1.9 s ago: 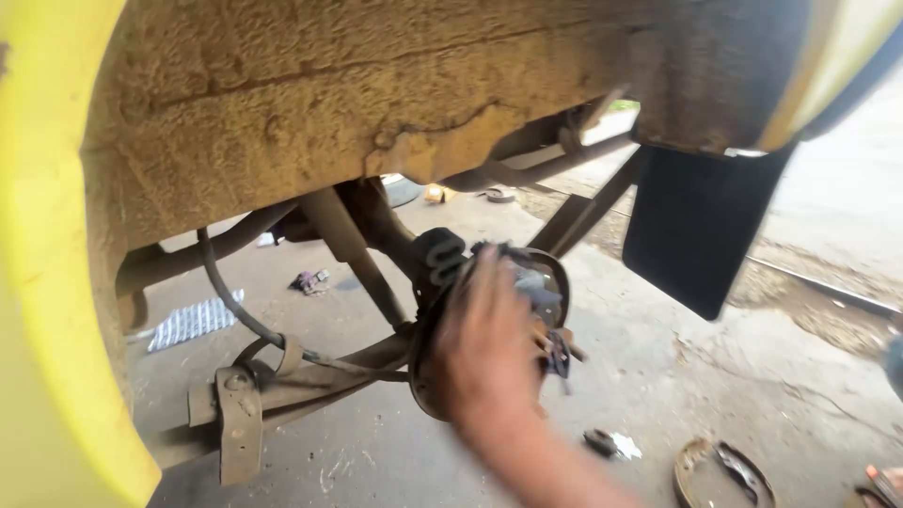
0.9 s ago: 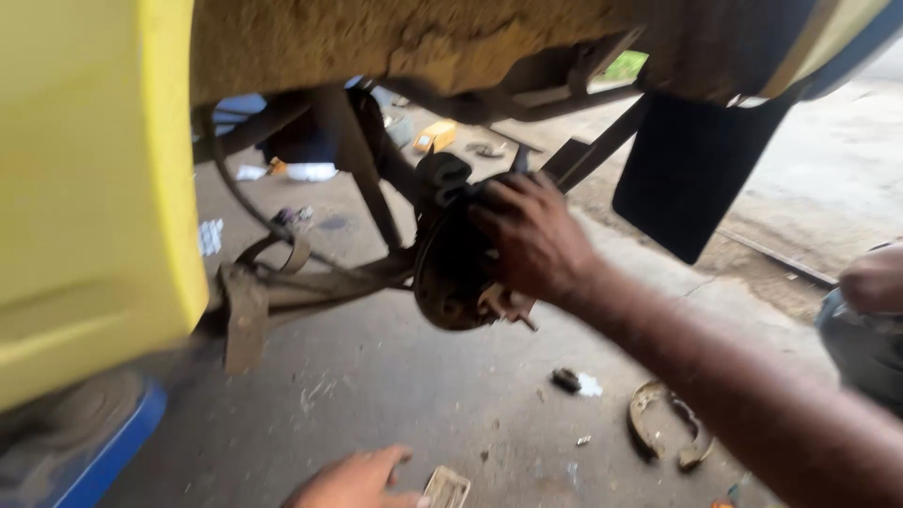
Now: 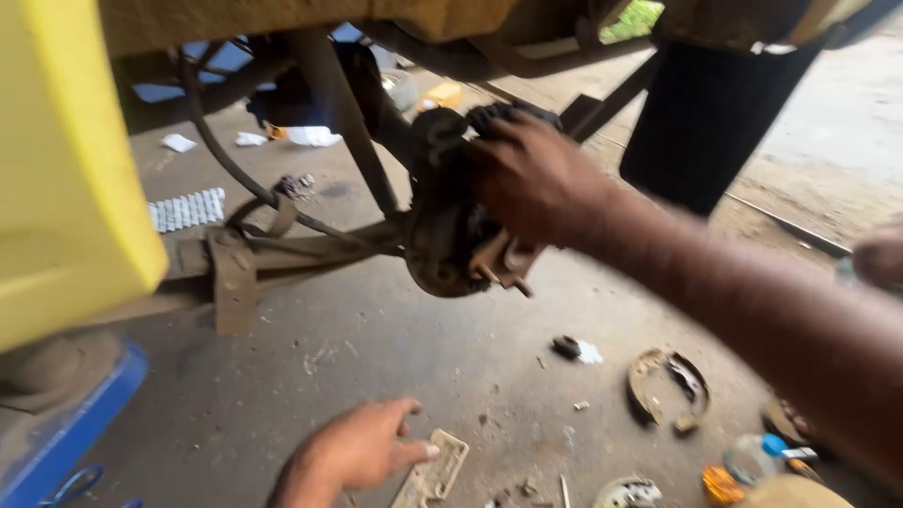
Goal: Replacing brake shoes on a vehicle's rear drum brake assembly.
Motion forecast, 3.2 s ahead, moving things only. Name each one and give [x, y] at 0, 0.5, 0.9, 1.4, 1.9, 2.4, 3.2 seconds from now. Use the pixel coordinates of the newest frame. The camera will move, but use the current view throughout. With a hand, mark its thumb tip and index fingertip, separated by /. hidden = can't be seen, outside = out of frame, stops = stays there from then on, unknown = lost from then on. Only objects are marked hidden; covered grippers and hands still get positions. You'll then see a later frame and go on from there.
dark cleaning rag: [505, 121] [509, 167] [470, 226] [444, 306] [416, 394] [490, 216] [481, 237]
left hand: [430, 454]/[408, 417] [426, 452]/[402, 408] [415, 447]/[391, 413] [408, 455]/[385, 417] [404, 431]/[381, 397] [401, 428]/[378, 397] [401, 458]/[382, 422]
right hand: [496, 197]/[502, 185] [469, 234]/[478, 189] [476, 221]/[479, 198] [429, 267]/[442, 247] [419, 356]/[428, 351] [383, 230]/[459, 185] [375, 286]/[461, 229]

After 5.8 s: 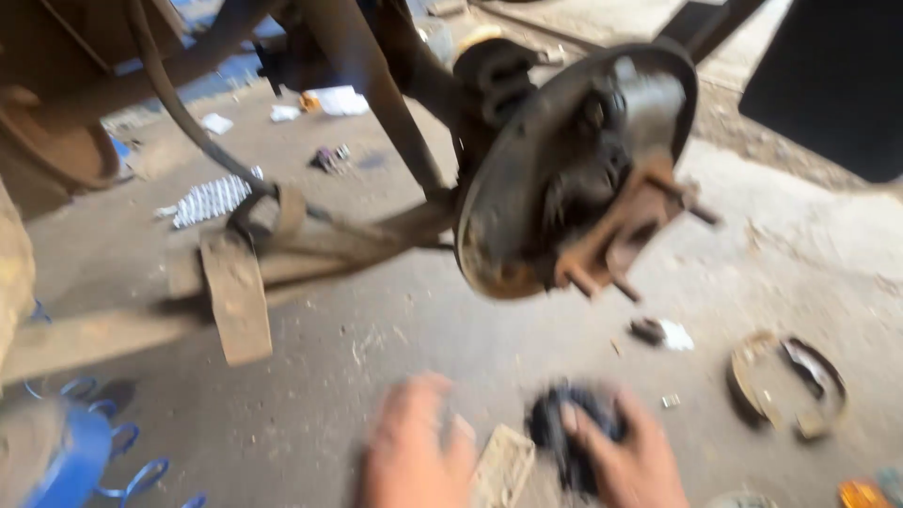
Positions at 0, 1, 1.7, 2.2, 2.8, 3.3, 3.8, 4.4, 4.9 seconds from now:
dark cleaning rag: [571, 430] [655, 389] [646, 347] [600, 335] [577, 349] [576, 423] [672, 345] outside outside
right hand: [563, 419]/[568, 401] [626, 310]/[614, 336] [613, 320]/[659, 288] [505, 355]/[559, 277] [553, 350]/[553, 282] [584, 380]/[548, 366] [667, 288]/[669, 277] outside outside/[688, 484]

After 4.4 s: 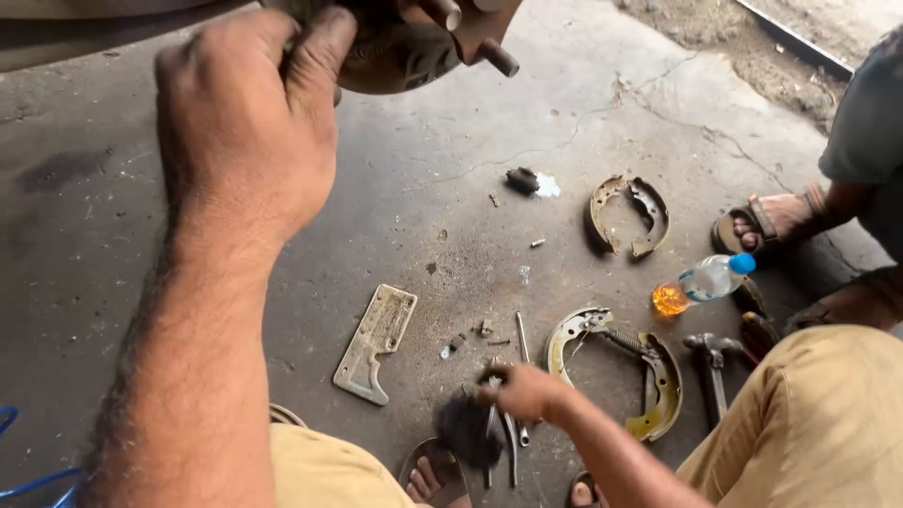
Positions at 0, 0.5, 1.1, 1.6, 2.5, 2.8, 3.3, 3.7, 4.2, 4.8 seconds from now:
dark cleaning rag: [468, 428] [450, 431] stops
black-handled screwdriver: [523, 350] [526, 340] [565, 26] [546, 40] [534, 19] [557, 11] [594, 12] [557, 19] [567, 38] outside
left hand: [338, 16]/[322, 66] [304, 18]/[288, 101] [299, 16]/[289, 106] [296, 1]/[287, 86] [307, 12]/[291, 102] stops
right hand: [486, 387]/[489, 379] [528, 350]/[534, 321] outside [604, 19]/[598, 31] outside outside outside outside outside/[630, 5] outside

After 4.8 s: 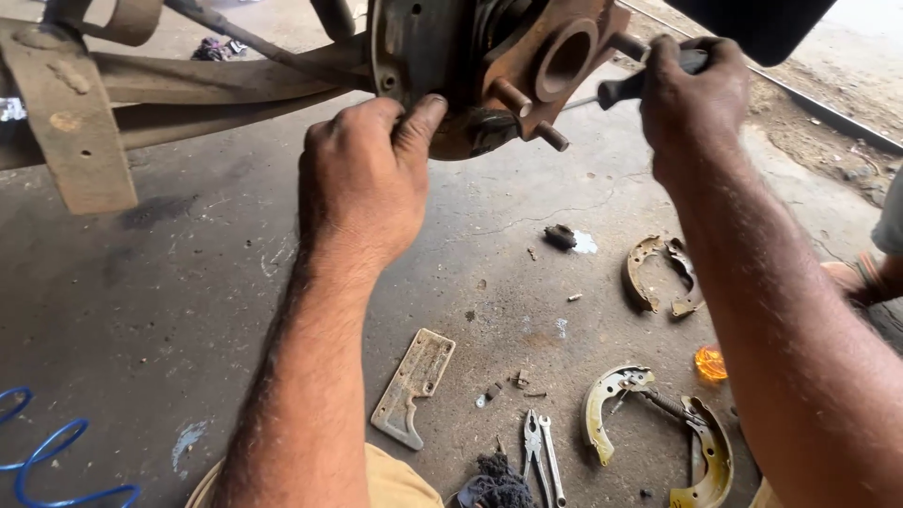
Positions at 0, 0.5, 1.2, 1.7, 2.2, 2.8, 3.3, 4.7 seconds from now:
black-handled screwdriver: [619, 90] [603, 122] [613, 169] [608, 181] [579, 200] [617, 191] [612, 187] [624, 183]
left hand: [438, 102]/[417, 162] [444, 102]/[417, 164] [456, 107]/[427, 169] [454, 106]/[427, 162] [452, 107]/[424, 167] [443, 105]/[420, 160] [448, 105]/[419, 167] [456, 114]/[436, 164]
right hand: [652, 56]/[668, 62] [661, 95]/[668, 105] [615, 179]/[624, 182] [576, 212]/[592, 201] [523, 244]/[534, 203] [551, 231]/[557, 192] [558, 227]/[569, 200] [549, 211]/[547, 210]

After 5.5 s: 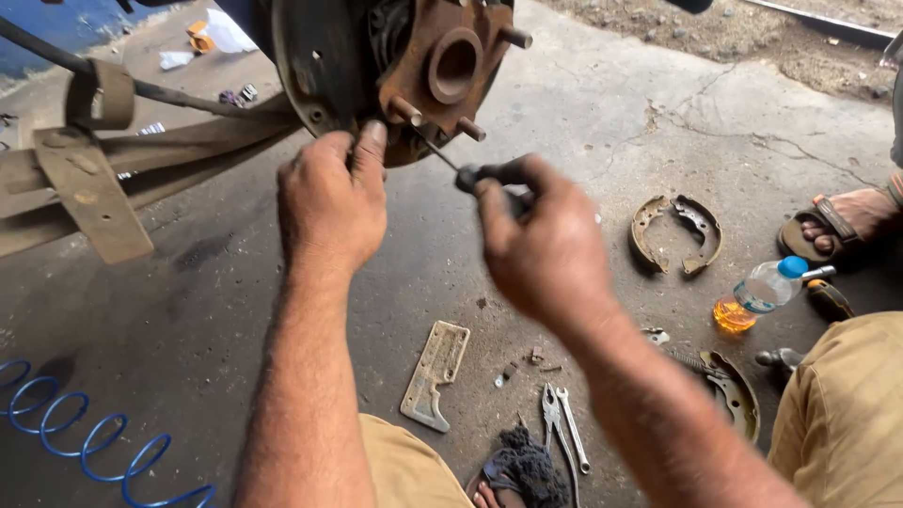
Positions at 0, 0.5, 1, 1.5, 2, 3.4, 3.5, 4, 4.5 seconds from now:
dark cleaning rag: [525, 468] [525, 468] [510, 482] [423, 198] [381, 147] [527, 239] [532, 243] [410, 141] [460, 346]
black-handled screwdriver: [470, 178] [515, 285] [498, 352] [479, 425] stops
left hand: [377, 129]/[372, 180] [381, 133]/[373, 174] [377, 145]/[367, 188] [339, 119]/[342, 175] [344, 109]/[339, 154] [389, 225]/[373, 223] [382, 178]/[374, 190] [355, 133]/[343, 178] [356, 133]/[346, 183]
right hand: [490, 192]/[490, 191] [519, 297]/[518, 286] [530, 484]/[517, 461] [438, 183]/[458, 190] [382, 182]/[398, 137] unknown

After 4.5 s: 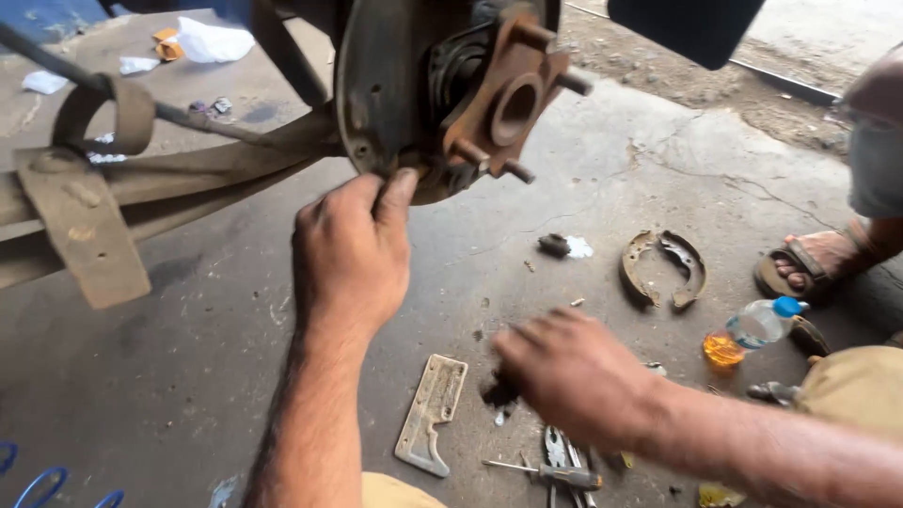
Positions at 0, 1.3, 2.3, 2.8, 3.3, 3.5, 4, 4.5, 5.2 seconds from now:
dark cleaning rag: [504, 388] [455, 225] [462, 359] [412, 165] [411, 128] [451, 225] [345, 363] [368, 289] [378, 307]
black-handled screwdriver: [547, 473] hidden hidden hidden hidden hidden [536, 437] [668, 51] outside
left hand: [409, 174]/[390, 222] [474, 194]/[431, 214] [433, 335]/[409, 320] [372, 211]/[370, 186] [411, 172]/[425, 139] [453, 213]/[427, 169] [303, 352]/[299, 309] [340, 288]/[335, 270] [353, 307]/[348, 291]
right hand: [512, 361]/[509, 324] [438, 232]/[442, 214] [489, 359]/[468, 296] unknown

